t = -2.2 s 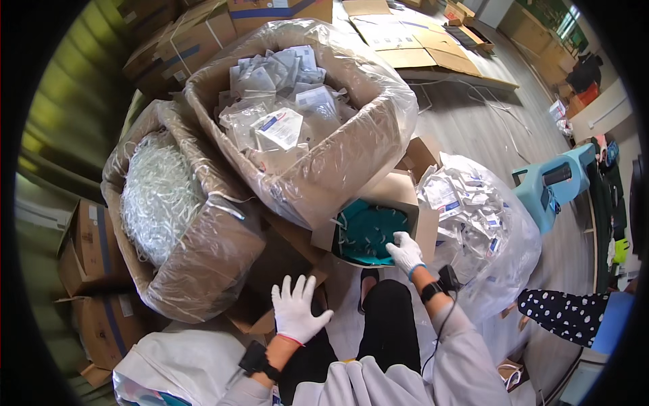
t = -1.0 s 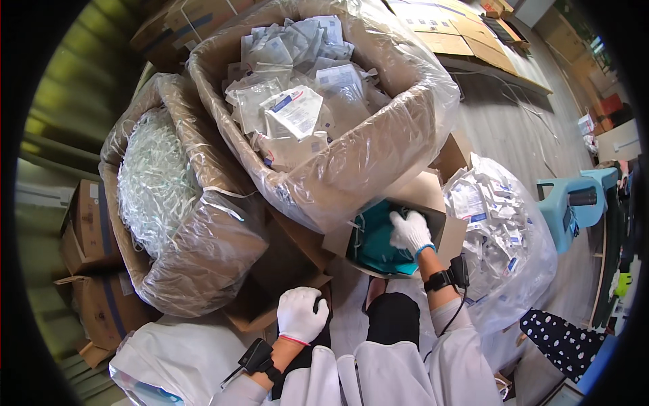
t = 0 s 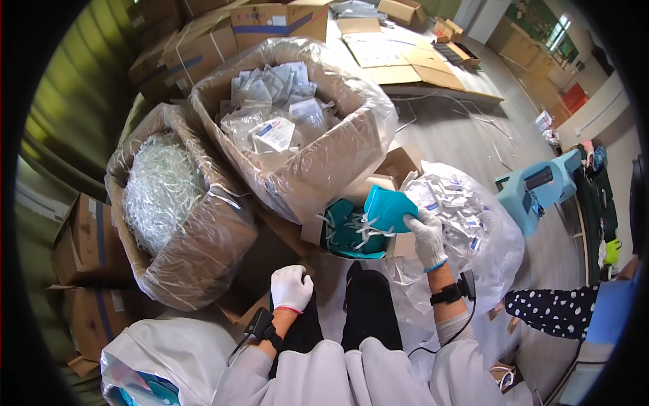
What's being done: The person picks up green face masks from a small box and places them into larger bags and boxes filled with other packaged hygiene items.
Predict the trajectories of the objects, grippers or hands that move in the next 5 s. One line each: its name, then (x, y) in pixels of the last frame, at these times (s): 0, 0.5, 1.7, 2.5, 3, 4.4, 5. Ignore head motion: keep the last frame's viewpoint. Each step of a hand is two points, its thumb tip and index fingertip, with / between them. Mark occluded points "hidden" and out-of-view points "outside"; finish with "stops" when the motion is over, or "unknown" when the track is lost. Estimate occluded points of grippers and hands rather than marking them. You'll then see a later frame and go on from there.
stack of teal face masks: (389, 210) (379, 267) (348, 270) (325, 258) (367, 272) (375, 318) (354, 312)
bunch of white elastic straps: (367, 226) (375, 318) (367, 326) (363, 301) (386, 325) hidden (385, 339)
left hand: (309, 277)/(305, 272) (376, 301)/(367, 268) (346, 286)/(357, 288) (320, 272)/(327, 263) (348, 292)/(370, 279) (375, 334)/(370, 360) (357, 343)/(365, 323)
right hand: (409, 217)/(404, 211) (411, 268)/(403, 257) (402, 292)/(392, 291) (456, 302)/(450, 296) (411, 274)/(408, 264) (426, 281)/(416, 275) (382, 314)/(378, 300)

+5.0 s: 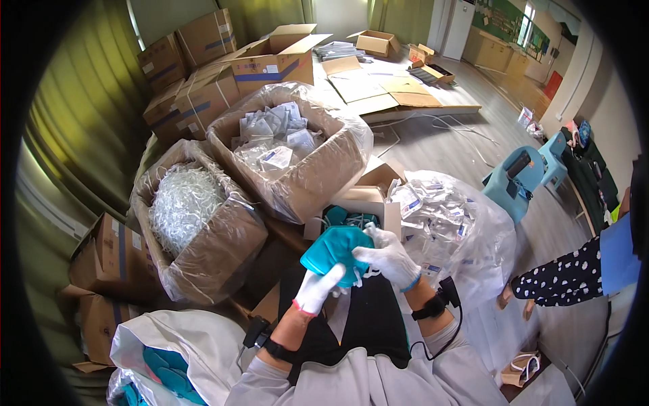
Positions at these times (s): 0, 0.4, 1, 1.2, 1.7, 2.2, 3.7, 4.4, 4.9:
stack of teal face masks: (338, 254) (314, 243) (201, 304) (165, 367) hidden hidden hidden hidden hidden
bunch of white elastic straps: (365, 272) (342, 284) (392, 261) (402, 255) (377, 236) (383, 257) (431, 209) (394, 237) (385, 226)
left hand: (338, 266)/(348, 263) (315, 251)/(315, 250) (204, 305)/(212, 308) (160, 353)/(165, 350) (303, 280)/(299, 270) (356, 271)/(362, 255) (365, 294)/(367, 298) (368, 251)/(390, 274) (381, 271)/(381, 287)
right hand: (358, 248)/(355, 242) (334, 269)/(332, 280) (429, 230)/(432, 237) (407, 234)/(412, 242) (381, 209)/(375, 220) (385, 219)/(376, 237) (428, 205)/(426, 202) (402, 206)/(391, 219) (384, 223)/(382, 226)

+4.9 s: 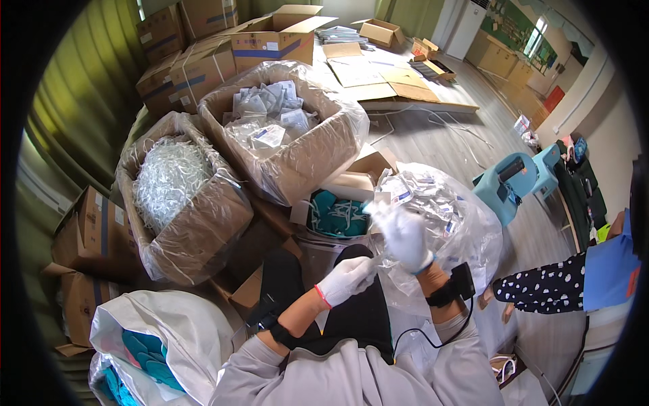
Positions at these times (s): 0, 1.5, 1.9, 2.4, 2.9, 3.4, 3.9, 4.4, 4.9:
bunch of white elastic straps: (381, 216) (401, 275) (449, 254) (341, 246) (298, 266) (143, 151) hidden hidden hidden
left hand: (372, 262)/(371, 279) (366, 322)/(354, 339) (258, 257)/(259, 260) (346, 263)/(331, 239) (302, 266)/(304, 266) (142, 178)/(150, 174) (247, 249)/(245, 255) (154, 169)/(151, 167) (167, 196)/(167, 194)
right hand: (380, 212)/(378, 215) (397, 278)/(400, 291) (458, 228)/(452, 239) (360, 234)/(336, 238) (325, 288)/(314, 286) (367, 287)/(357, 286) (373, 283)/(366, 288) (369, 289)/(364, 291) (372, 289)/(367, 291)

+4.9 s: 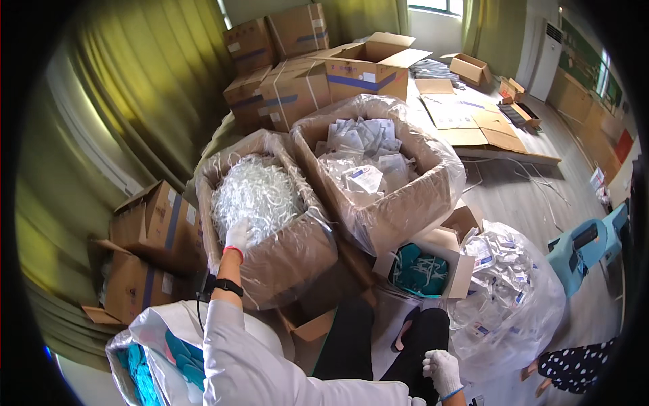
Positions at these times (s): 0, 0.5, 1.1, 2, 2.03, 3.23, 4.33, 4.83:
stack of teal face masks: hidden hidden hidden hidden hidden (407, 265) (438, 269) (417, 270)
left hand: (246, 221)/(245, 218) (235, 244)/(235, 242) (217, 219)/(219, 217) (348, 290)/(336, 263) (358, 300)/(350, 275) (362, 299)/(361, 297) (429, 276)/(423, 276) (385, 265)/(378, 263)
right hand: (435, 355)/(429, 356) (426, 353)/(421, 354) (426, 352)/(421, 354) (443, 302)/(438, 301) (442, 298)/(437, 297) (402, 256)/(402, 254) (454, 266)/(448, 269) (446, 280)/(454, 270)

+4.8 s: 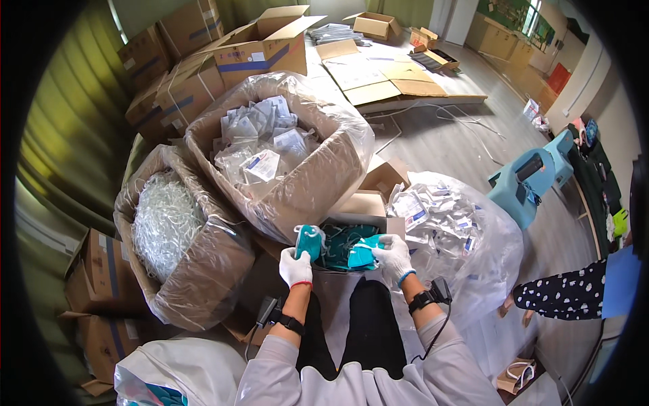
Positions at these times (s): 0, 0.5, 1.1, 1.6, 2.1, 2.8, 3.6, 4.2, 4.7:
stack of teal face masks: (340, 249) (344, 234) (345, 264) (340, 281) (341, 308) (337, 281) (348, 307) (352, 301) (347, 297)
bunch of white elastic straps: hidden hidden hidden hidden (359, 325) (356, 319) (368, 322) (377, 325) (349, 332)
left hand: (305, 252)/(297, 251) (308, 248)/(304, 244) (306, 252)/(301, 248) (328, 265)/(323, 268) (334, 295)/(333, 278) (327, 283)/(330, 276) (335, 323)/(333, 349) (331, 323)/(341, 315) (347, 313)/(342, 310)
right hand: (375, 250)/(382, 238) (385, 232)/(390, 218) (392, 236)/(396, 237) (335, 292)/(341, 289) (360, 297)/(365, 274) (371, 300)/(361, 316) (395, 277)/(386, 274) (364, 306)/(358, 294) (353, 301)/(351, 310)

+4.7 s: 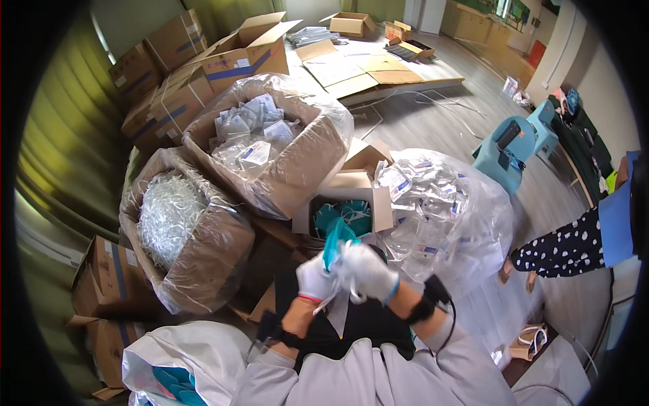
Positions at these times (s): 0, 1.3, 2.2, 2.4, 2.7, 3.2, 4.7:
stack of teal face masks: (338, 242) (190, 405) hidden hidden hidden hidden hidden
bunch of white elastic straps: (345, 279) (367, 240) (353, 264) (356, 245) (355, 246) (382, 222) (354, 244)
left hand: (341, 262)/(336, 260) (246, 298)/(251, 292) (338, 258)/(345, 271) (341, 253)/(352, 265) (353, 258)/(356, 270) (371, 292)/(367, 304) (342, 243)/(342, 259)
right hand: (344, 246)/(343, 255) (370, 209)/(364, 218) (341, 261)/(342, 267) (342, 253)/(351, 260) (350, 240)/(362, 245) (383, 218)/(385, 214) (351, 242)/(362, 242)

